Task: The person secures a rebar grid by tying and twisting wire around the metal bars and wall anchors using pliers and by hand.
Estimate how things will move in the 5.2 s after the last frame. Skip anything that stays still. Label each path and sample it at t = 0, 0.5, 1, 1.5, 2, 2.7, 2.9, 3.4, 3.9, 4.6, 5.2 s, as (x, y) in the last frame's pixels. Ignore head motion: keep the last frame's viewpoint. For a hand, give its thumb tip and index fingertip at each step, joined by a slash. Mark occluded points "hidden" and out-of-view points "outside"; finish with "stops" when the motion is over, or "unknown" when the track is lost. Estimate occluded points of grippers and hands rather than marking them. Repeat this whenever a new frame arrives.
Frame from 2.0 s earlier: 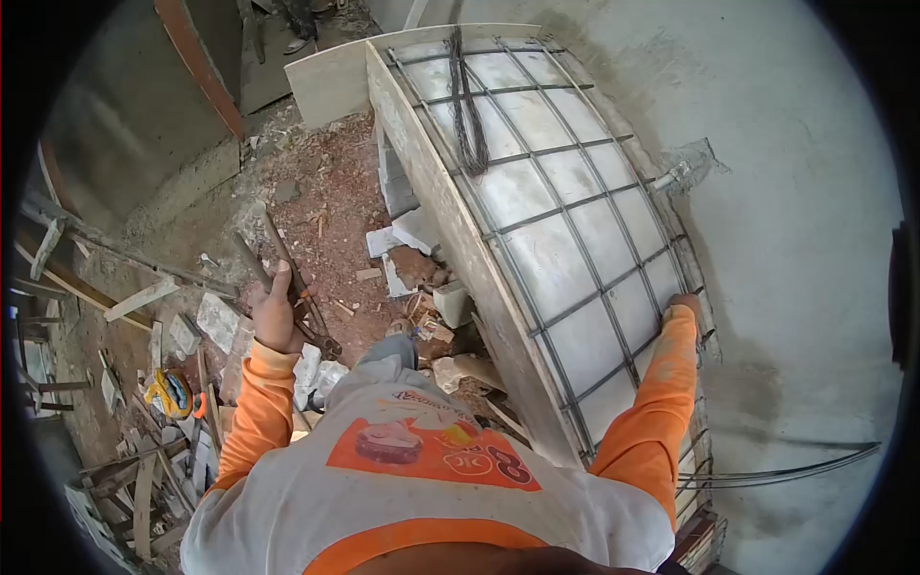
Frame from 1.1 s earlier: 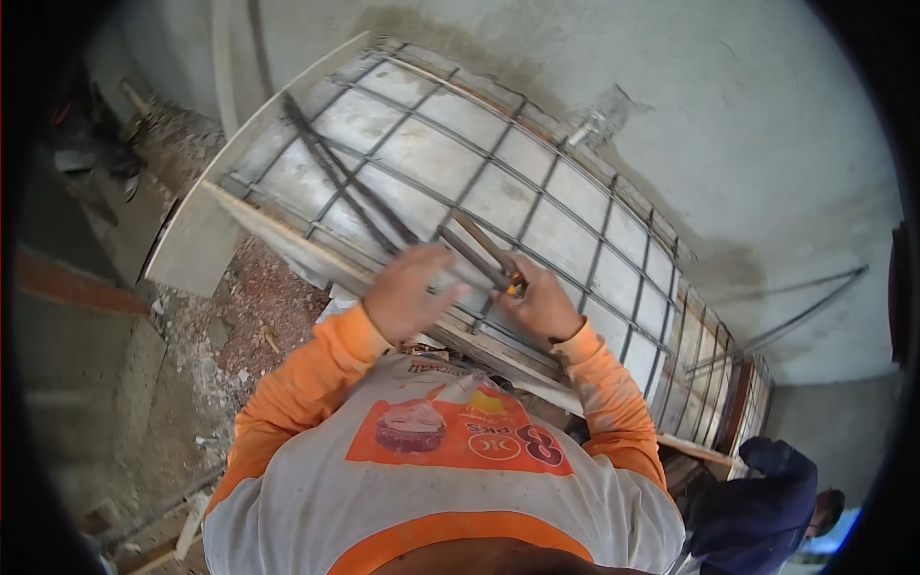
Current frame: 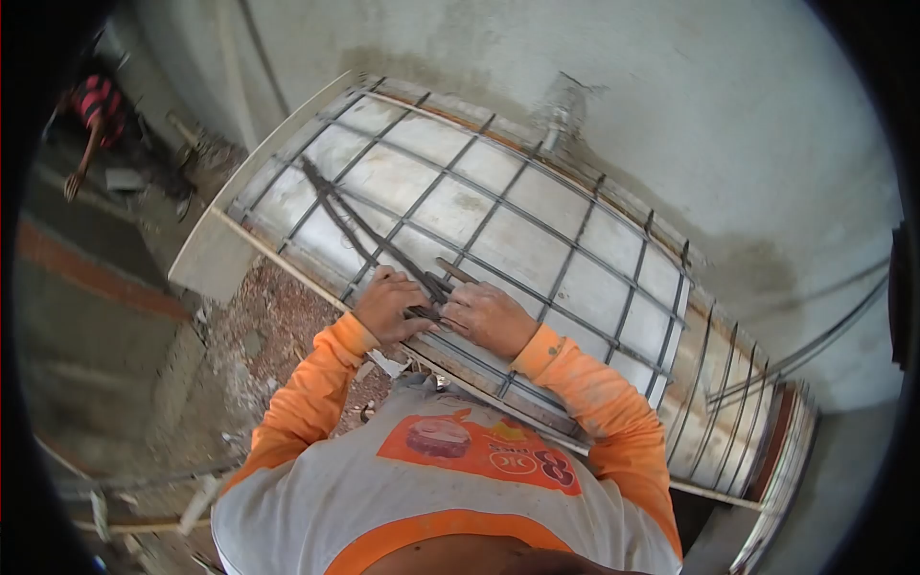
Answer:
looped bundle of dark tie wire: (371, 241) (370, 241) (351, 238) (353, 240) (354, 237) (368, 254) stops
thin folded strand of tie wire: hidden hidden hidden hidden hidden hidden hidden (435, 284) (403, 307) (412, 316) (499, 315)
left hand: (431, 330)/(425, 309) (449, 329)/(436, 313) (428, 301)/(430, 295) (434, 305)/(434, 295) (422, 302)/(419, 296) (468, 254)/(494, 233) (393, 180)/(420, 179) (364, 174)/(378, 163) (320, 199)/(337, 190) (309, 201)/(322, 193) (390, 162)/(417, 143)
right hand: (451, 323)/(451, 317) (473, 325)/(468, 318) (448, 303)/(447, 296) (454, 303)/(453, 294) (482, 320)/(481, 312) (602, 308)/(590, 303) (506, 346)/(509, 339) (498, 376)/(495, 369) (488, 394)/(478, 389) (483, 386)/(488, 382) (568, 304)/(564, 252)

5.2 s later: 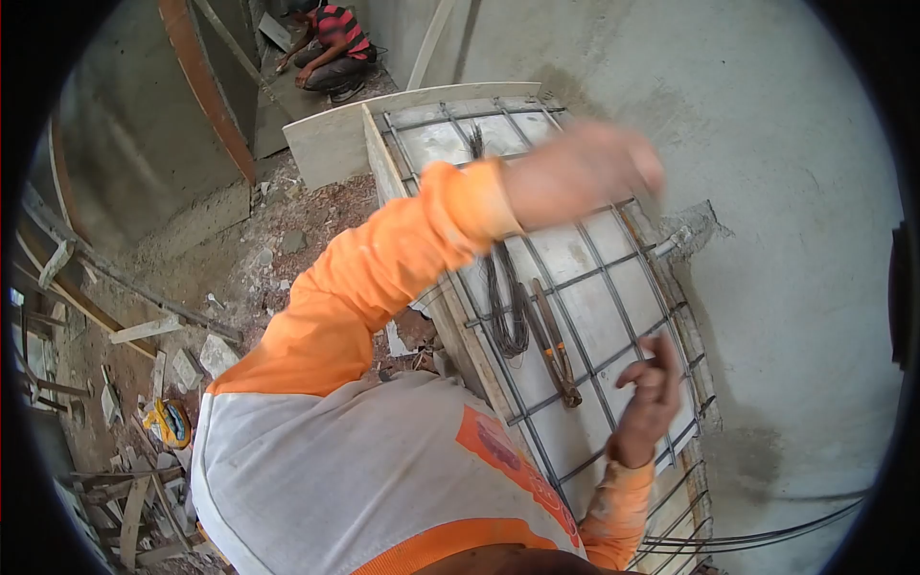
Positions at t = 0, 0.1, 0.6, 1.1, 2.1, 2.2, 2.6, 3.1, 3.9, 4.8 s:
thin folded strand of tie wire: (579, 351) (591, 358) (645, 392) (636, 391) (623, 391) (621, 393) (608, 379) (628, 351) (626, 360) (649, 311)
left hand: (650, 185)/(655, 186) (685, 319)/(673, 326) (576, 381)/(563, 402) (526, 362)/(520, 394) (494, 372)/(499, 375) (491, 372)/(494, 376) (468, 366)/(473, 366) (610, 344)/(610, 346) (581, 369)/(585, 376) (626, 300)/(624, 304)
right hand: (652, 369)/(663, 332) (708, 362)/(708, 320) (770, 409)/(763, 392) (774, 405)/(765, 386) (766, 405)/(760, 387) (763, 405)/(757, 388) (735, 373)/(726, 361) (690, 338)/(671, 332) (697, 339)/(679, 336) (666, 352)/(656, 360)

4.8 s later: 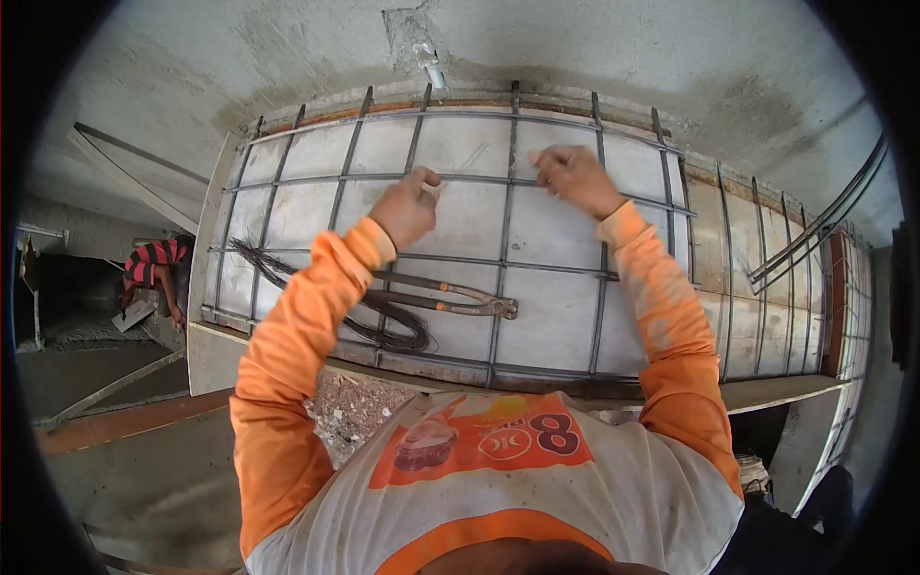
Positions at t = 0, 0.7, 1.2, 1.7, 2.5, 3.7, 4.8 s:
thin folded strand of tie wire: (463, 162) (445, 142) (487, 127) (488, 129) (499, 122) (514, 112) (537, 87)
left hand: (427, 191)/(437, 191) (416, 154)/(416, 157) (459, 132)/(456, 138) (469, 140)/(466, 144) (465, 134)/(463, 135) (503, 126)/(498, 124) (543, 58)/(532, 61)
right hand: (529, 165)/(536, 178) (557, 130)/(563, 131) (540, 119)/(547, 114) (511, 184)/(534, 179) (506, 233)/(519, 234) (542, 109)/(531, 105) (517, 117)/(515, 111)

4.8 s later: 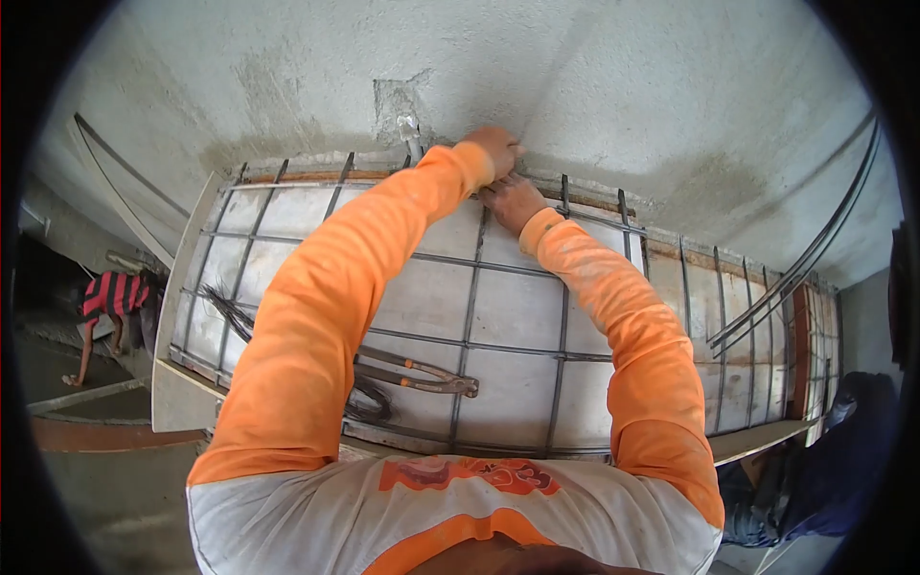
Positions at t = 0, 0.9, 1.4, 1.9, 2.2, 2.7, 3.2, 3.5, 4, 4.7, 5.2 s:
rusty pincer pliers with orange bands: (414, 374) (415, 376) (408, 369) (427, 258) (463, 150) (500, 157) (501, 145) (496, 150) (485, 100) (570, 157) (512, 125)
thin folded strand of tie wire: (510, 170) (507, 197) (512, 209) (520, 227) (526, 242) (526, 242) (526, 242) (551, 218) (590, 181) (637, 137) (505, 90)
left hand: (519, 143)/(509, 144) (392, 368)/(386, 347) (390, 392)/(385, 353) (360, 292)/(350, 247) (427, 93)/(426, 79) (489, 139)/(479, 129) (501, 135)/(494, 122) (491, 139)/(490, 121) (504, 142)/(498, 133) (564, 172)/(551, 160) (541, 139)/(518, 124)
right hand: (489, 200)/(487, 194) (494, 184)/(500, 202) (419, 418)/(403, 378) (387, 311)/(409, 301) (485, 94)/(500, 108) (506, 145)/(509, 148) (506, 102)/(506, 93) (473, 92)/(480, 91) (479, 94)/(501, 83) (577, 142)/(591, 154) (514, 118)/(550, 116)

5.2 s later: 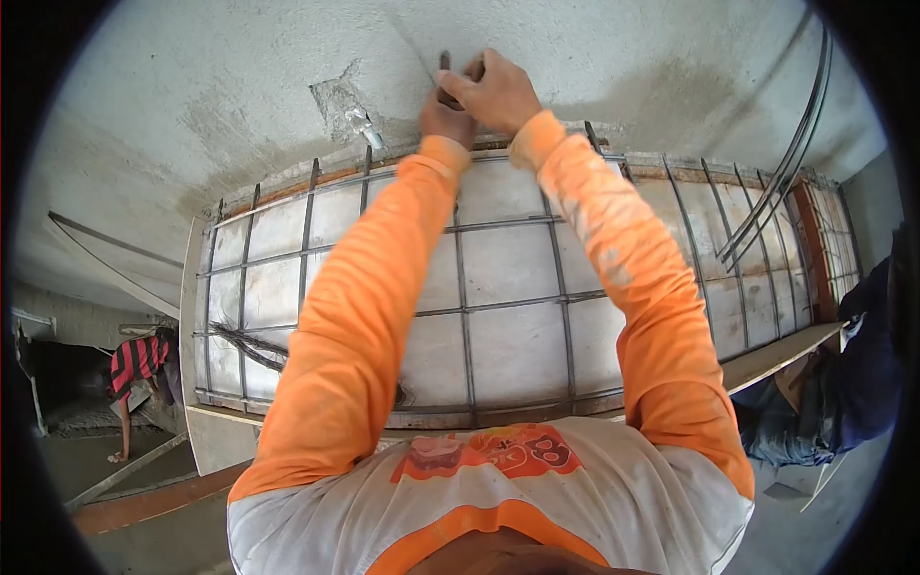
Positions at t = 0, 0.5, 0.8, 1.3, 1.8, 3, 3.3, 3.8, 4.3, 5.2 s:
rusty pincer pliers with orange bands: (451, 86) (449, 95) (448, 100) (428, 102) hidden (449, 107) (438, 143) (357, 293) (279, 450) (293, 554)
thin folded strand of tie wire: (420, 55) (409, 38) (437, 23) (420, 31) (386, 37) (496, 10) (432, 28) (457, 230) (381, 415) outside
left hand: (482, 91)/(456, 83) (446, 93)/(446, 87) (481, 112)/(479, 101) (457, 92)/(453, 99) (454, 87)/(442, 92) (483, 114)/(467, 97) (470, 134)/(464, 133) (305, 249)/(340, 254) (223, 474)/(234, 447) (279, 566)/(276, 560)
right hand: (442, 78)/(480, 65) (391, 54)/(424, 64) (407, 45)/(410, 66) (385, 50)/(393, 58) (375, 52)/(418, 52) (416, 31)/(425, 40) (403, 69)/(412, 74) (505, 118)/(470, 153) (392, 272)/(369, 325) outside

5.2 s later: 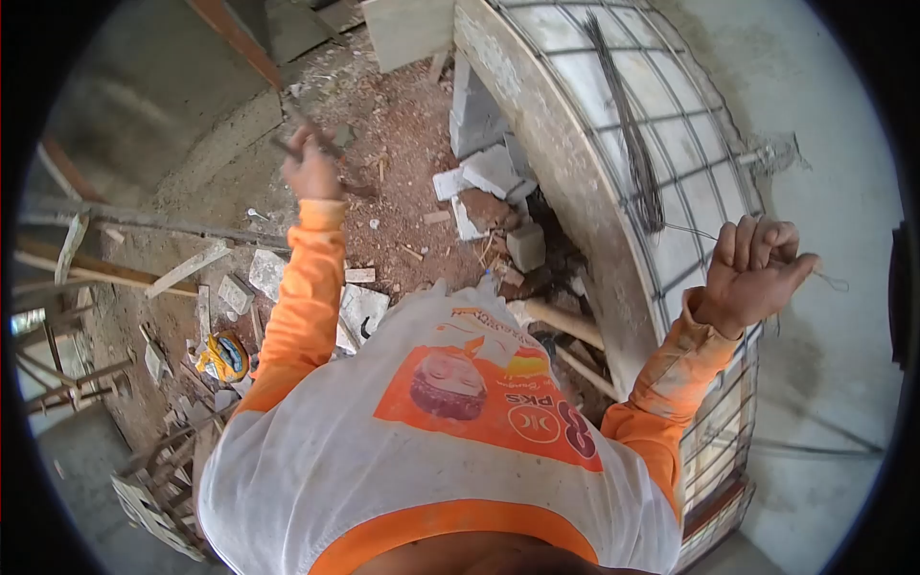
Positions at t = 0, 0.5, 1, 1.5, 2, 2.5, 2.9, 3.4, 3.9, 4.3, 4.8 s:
rusty pincer pliers with orange bands: (323, 148) (322, 221) outside (571, 38) (558, 2) (568, 54) (564, 52) (601, 48) stops
looped bundle of dark tie wire: (630, 132) (630, 132) (630, 132) (630, 132) (677, 141) (774, 290) (755, 328) (812, 221) stops
thin folded strand of tie wire: (740, 249) (663, 300) (699, 264) (711, 293) (721, 320) (729, 345) (759, 387) (796, 451) (753, 204) (716, 142) (737, 123)
left hand: (310, 133)/(314, 125) (313, 189)/(329, 177) outside outside outside (558, 11)/(563, 19) (568, 15)/(548, 8) (714, 119)/(719, 117) (731, 132)/(739, 140) (716, 105)/(718, 108) (769, 95)/(770, 99)
right hand: (824, 266)/(778, 246) (729, 311)/(707, 298) (765, 303)/(750, 281) (725, 186)/(726, 191) (690, 169)/(698, 171) (759, 314)/(747, 328) (734, 348)/(723, 369) unknown

